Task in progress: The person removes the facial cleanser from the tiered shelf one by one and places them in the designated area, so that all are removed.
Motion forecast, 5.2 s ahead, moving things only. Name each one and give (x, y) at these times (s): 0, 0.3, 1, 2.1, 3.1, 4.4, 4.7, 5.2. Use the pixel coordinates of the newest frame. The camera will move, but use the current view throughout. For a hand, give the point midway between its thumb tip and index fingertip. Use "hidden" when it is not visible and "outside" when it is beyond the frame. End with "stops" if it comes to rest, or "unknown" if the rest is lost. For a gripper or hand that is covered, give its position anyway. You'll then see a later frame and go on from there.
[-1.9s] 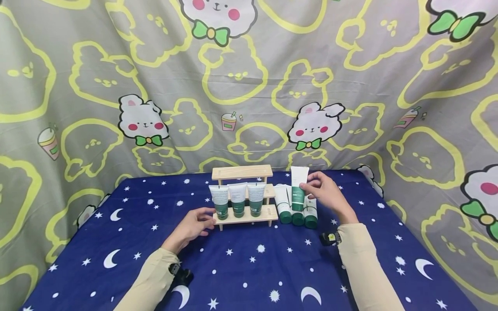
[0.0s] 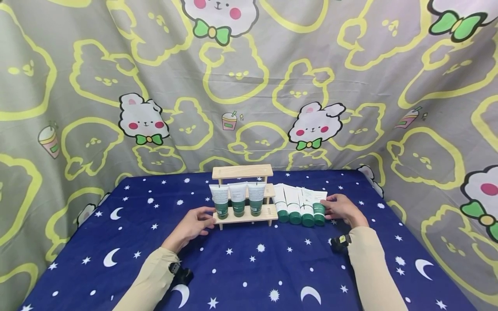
white and green cleanser tube: (256, 199) (256, 199) (256, 199) (256, 199) (256, 199) (265, 192) (277, 186) (298, 176)
right hand: (326, 202) (323, 202) (325, 201) (297, 176) (263, 194) (268, 192) (279, 186) (304, 175)

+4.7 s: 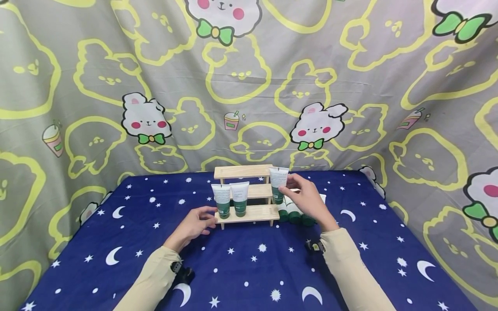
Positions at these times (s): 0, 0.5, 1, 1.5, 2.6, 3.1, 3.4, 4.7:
white and green cleanser tube: (279, 186) (300, 176) (326, 173) (336, 185) (331, 207) stops
right hand: (281, 186) (306, 176) (334, 171) (345, 180) (339, 202) (338, 205) (339, 205) (301, 179)

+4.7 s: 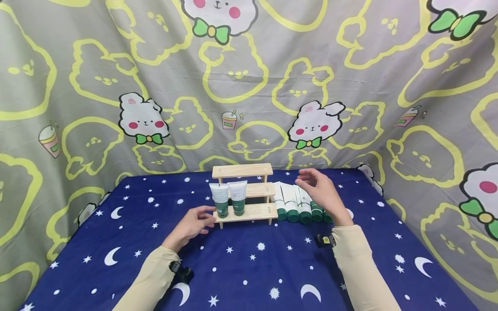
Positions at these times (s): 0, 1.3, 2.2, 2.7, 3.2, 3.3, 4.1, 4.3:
white and green cleanser tube: (238, 198) (238, 198) (239, 199) (249, 193) (270, 180) (274, 179) (301, 171) (310, 169)
right hand: (299, 177) (246, 191) (243, 195) (254, 188) (275, 174) (280, 172) (310, 163) (319, 163)

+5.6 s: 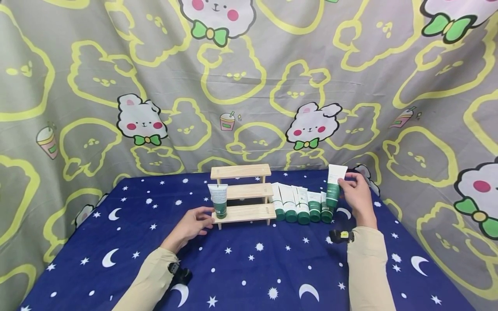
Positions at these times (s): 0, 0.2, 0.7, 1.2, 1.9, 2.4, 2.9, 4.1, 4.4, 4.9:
white and green cleanser tube: (335, 185) (337, 190) (340, 201) (339, 210) stops
right hand: (345, 177) (347, 182) (351, 194) (347, 206) (347, 201) (336, 183) (308, 169) (238, 193) (229, 199) (221, 200)

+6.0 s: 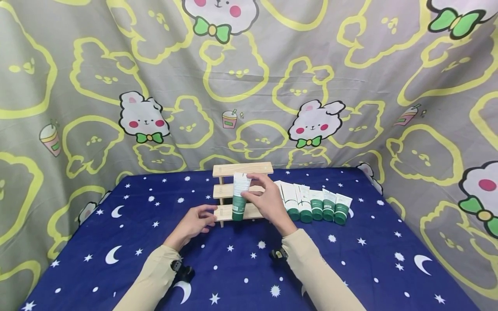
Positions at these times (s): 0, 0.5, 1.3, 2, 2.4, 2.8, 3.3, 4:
white and green cleanser tube: (240, 196) (262, 182) (305, 173) (332, 180) (345, 187) (354, 198) (358, 207) (355, 214)
right hand: (244, 185) (270, 171) (317, 163) (344, 170) (356, 179) (365, 190) (369, 201) (366, 209)

